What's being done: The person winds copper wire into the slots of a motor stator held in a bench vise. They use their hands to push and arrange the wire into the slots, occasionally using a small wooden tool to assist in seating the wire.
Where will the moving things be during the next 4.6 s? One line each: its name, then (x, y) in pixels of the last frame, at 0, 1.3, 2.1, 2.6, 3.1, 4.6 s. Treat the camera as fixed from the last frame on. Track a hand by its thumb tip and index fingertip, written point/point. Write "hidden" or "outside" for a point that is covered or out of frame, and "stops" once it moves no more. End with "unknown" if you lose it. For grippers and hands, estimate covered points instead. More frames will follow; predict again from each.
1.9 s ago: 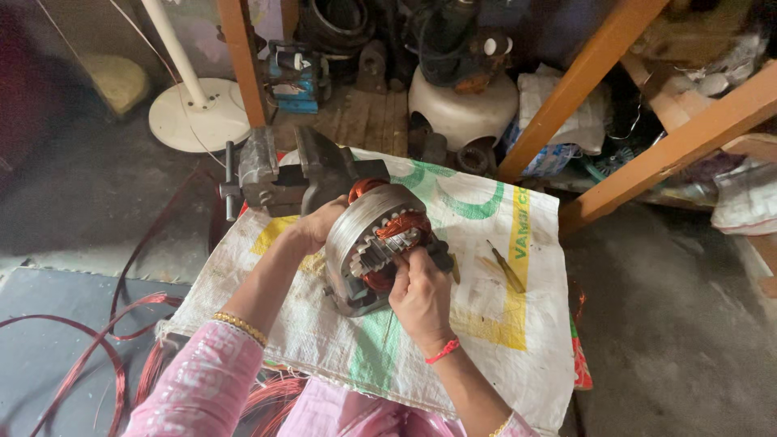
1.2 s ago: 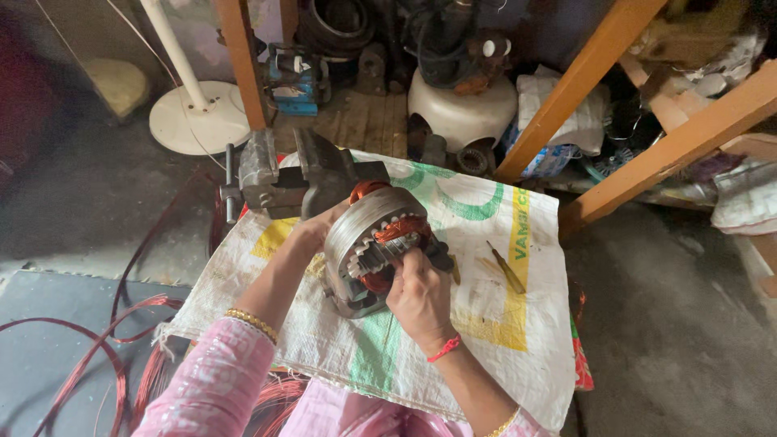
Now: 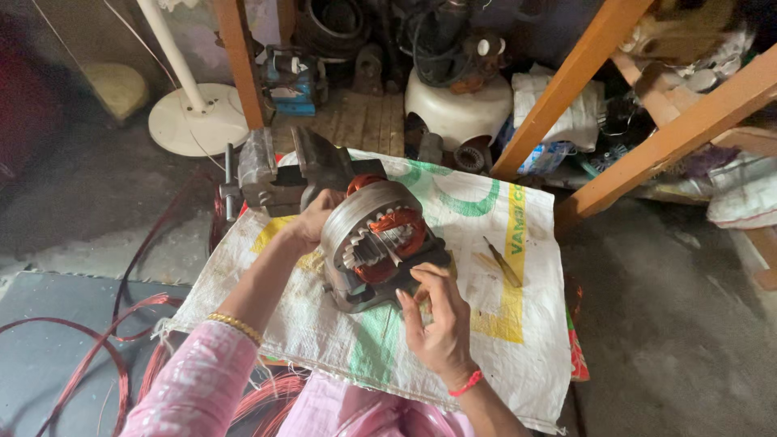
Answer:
left hand: (363, 214)/(366, 211) (405, 198)/(404, 186) (407, 196)/(403, 183) (354, 217)/(362, 214) (361, 233)/(362, 211) (361, 250)/(380, 212)
right hand: (402, 287)/(414, 267) (351, 280)/(386, 273) (368, 282)/(386, 273) (394, 258)/(398, 260) (392, 253)/(398, 259) (392, 260)/(391, 243)

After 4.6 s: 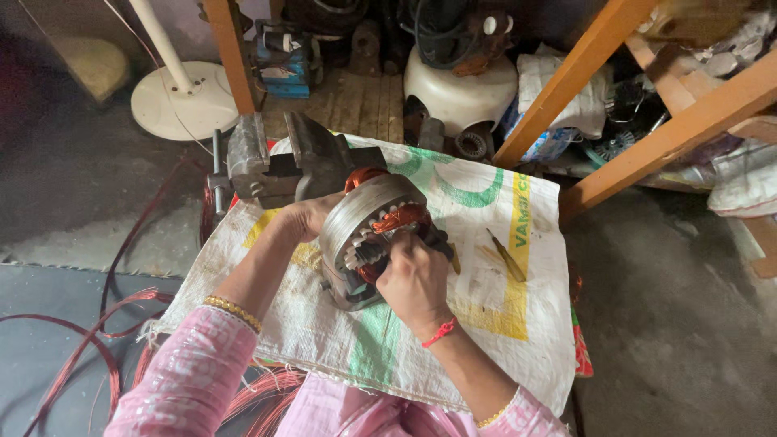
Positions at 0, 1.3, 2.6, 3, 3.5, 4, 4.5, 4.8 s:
motor stator with copper windings: (374, 225) (373, 222) (384, 233) (390, 236) (389, 237) (390, 237) (393, 237) (386, 233)
left hand: (361, 244)/(381, 203) (359, 233)/(381, 192) (420, 191)/(413, 183) (414, 193)/(412, 184) (414, 192)/(412, 184) (412, 192)/(411, 181) (426, 198)/(406, 174) (427, 197)/(402, 173)
right hand: (395, 257)/(394, 239) (391, 239)/(385, 227) (367, 284)/(392, 270) (362, 286)/(394, 275) (366, 276)/(395, 276) (365, 276)/(399, 279) (398, 280)/(411, 267) (403, 259)/(406, 261)

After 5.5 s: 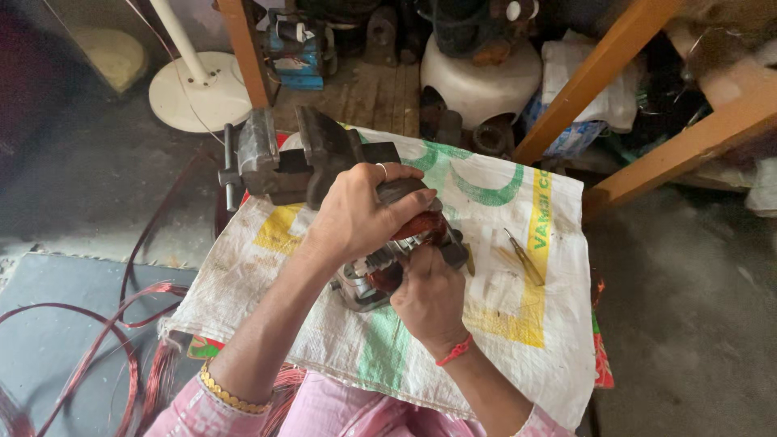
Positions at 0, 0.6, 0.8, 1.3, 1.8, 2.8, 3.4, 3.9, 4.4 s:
motor stator with copper windings: (391, 233) (386, 238) (385, 238) (380, 234) (382, 228) (380, 226) (380, 222) (377, 231) (376, 236)
thin pale slot wedge strip: (399, 252) (398, 255) (398, 257) (398, 257) (397, 249) hidden hidden (395, 271) (395, 271)
left hand: (427, 197)/(411, 178) (428, 202)/(410, 180) (429, 207)/(406, 172) (332, 172)/(343, 167) (342, 188)/(354, 199) (357, 212)/(346, 203) (358, 215)/(345, 201) (355, 209)/(359, 211) (358, 205)/(365, 208)
right hand: (406, 256)/(413, 263) (403, 270)/(410, 265) (403, 289)/(416, 266) (400, 294)/(419, 268) (394, 250)/(393, 230) (400, 252)/(396, 234) (397, 255)/(399, 233) (384, 302)/(451, 238) (404, 189)/(389, 176)

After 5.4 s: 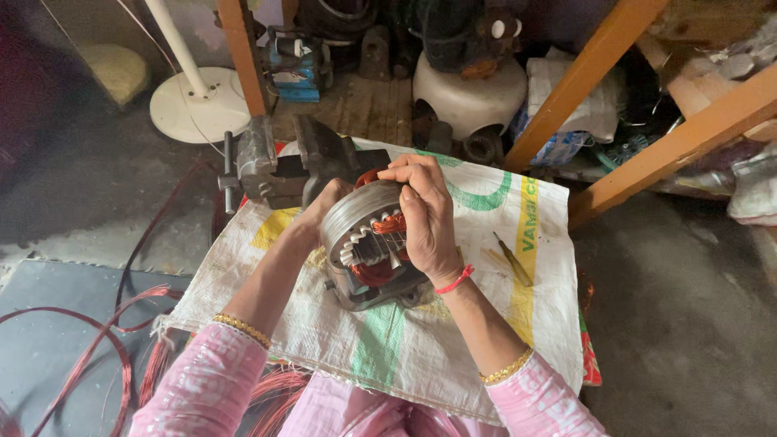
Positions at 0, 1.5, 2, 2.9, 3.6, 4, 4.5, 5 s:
thin pale slot wedge strip: (390, 252) (386, 246) (387, 241) hidden (392, 241) stops
left hand: (361, 192)/(376, 201) (382, 197)/(393, 182) (385, 195)/(402, 178) (384, 202)/(402, 180) (383, 183)/(397, 174) (379, 197)/(392, 171) (384, 204)/(396, 174) (386, 209)/(397, 181)
right hand: (406, 187)/(386, 175) (388, 261)/(397, 267) (392, 254)/(399, 255) (392, 268)/(399, 249) (399, 276)/(401, 262) (396, 277)/(394, 254) (385, 276)/(393, 250) (369, 293)/(400, 252)

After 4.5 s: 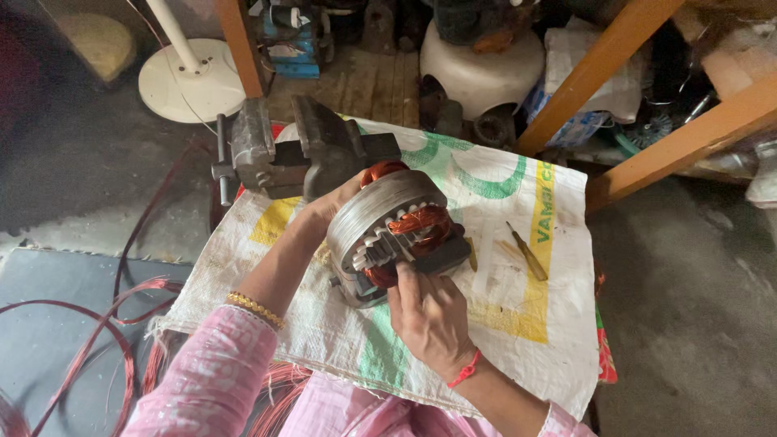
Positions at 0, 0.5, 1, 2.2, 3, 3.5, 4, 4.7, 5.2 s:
left hand: (390, 203)/(402, 169) (392, 209)/(404, 177) (382, 203)/(395, 175) (391, 206)/(404, 179) (390, 209)/(403, 183) (393, 210)/(405, 193) (392, 205)/(403, 185) (380, 189)/(392, 172) (382, 193)/(393, 172)
right hand: (392, 286)/(401, 259) (375, 303)/(408, 259) (408, 298)/(410, 276) (425, 263)/(425, 258) (405, 251)/(405, 233) (404, 250)/(406, 232) (401, 249)/(413, 228) (403, 258)/(404, 238) (410, 257)/(407, 240)

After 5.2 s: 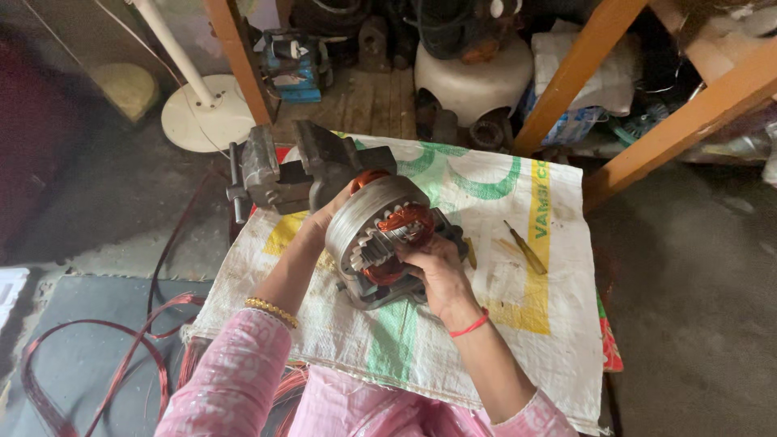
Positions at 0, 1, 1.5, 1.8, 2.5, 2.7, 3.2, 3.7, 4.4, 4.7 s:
left hand: (377, 196)/(387, 176) (345, 201)/(362, 211) (344, 195)/(368, 195) (340, 186)/(369, 188) (356, 202)/(355, 197) (343, 188)/(370, 194) (346, 196)/(374, 197) (361, 194)/(376, 201) (366, 193)/(380, 192) (367, 202)/(367, 204)
right hand: (401, 250)/(399, 234) (389, 264)/(412, 174) (386, 263)/(408, 169) (380, 260)/(410, 174) (382, 256)/(411, 177) (387, 255)/(406, 179) (398, 224)/(406, 188) (387, 265)/(406, 179) (388, 255)/(424, 188) (384, 254)/(417, 189)

